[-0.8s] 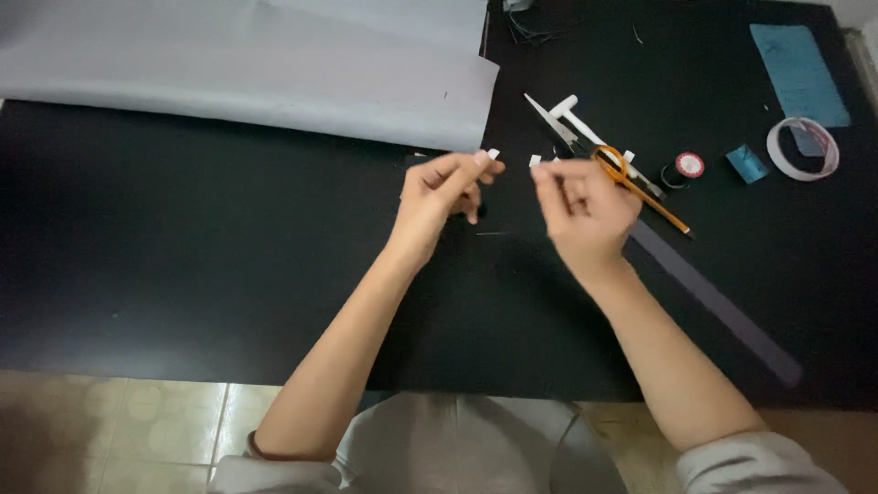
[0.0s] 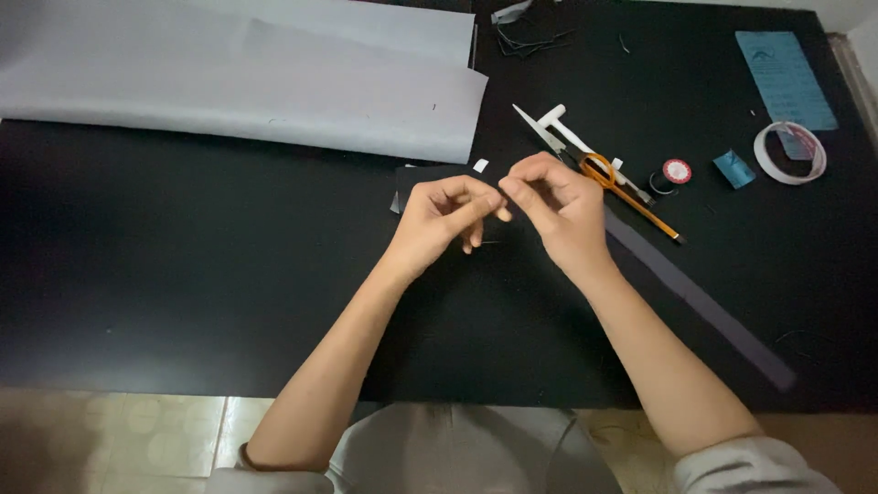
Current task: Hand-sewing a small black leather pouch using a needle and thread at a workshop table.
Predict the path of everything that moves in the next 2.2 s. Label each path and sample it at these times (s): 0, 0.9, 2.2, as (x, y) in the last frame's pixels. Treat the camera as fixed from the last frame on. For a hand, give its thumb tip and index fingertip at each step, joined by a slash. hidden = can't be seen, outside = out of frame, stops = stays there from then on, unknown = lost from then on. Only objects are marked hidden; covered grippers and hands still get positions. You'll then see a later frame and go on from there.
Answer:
orange-handled scissors: (575, 158) (563, 154) (505, 207)
thin black thread: (502, 193) (459, 166) (451, 161)
left hand: (498, 198)/(505, 202) (452, 162)/(458, 169) (440, 155)/(444, 159)
right hand: (506, 179)/(504, 189) (577, 173)/(583, 164) (492, 227)/(518, 242)

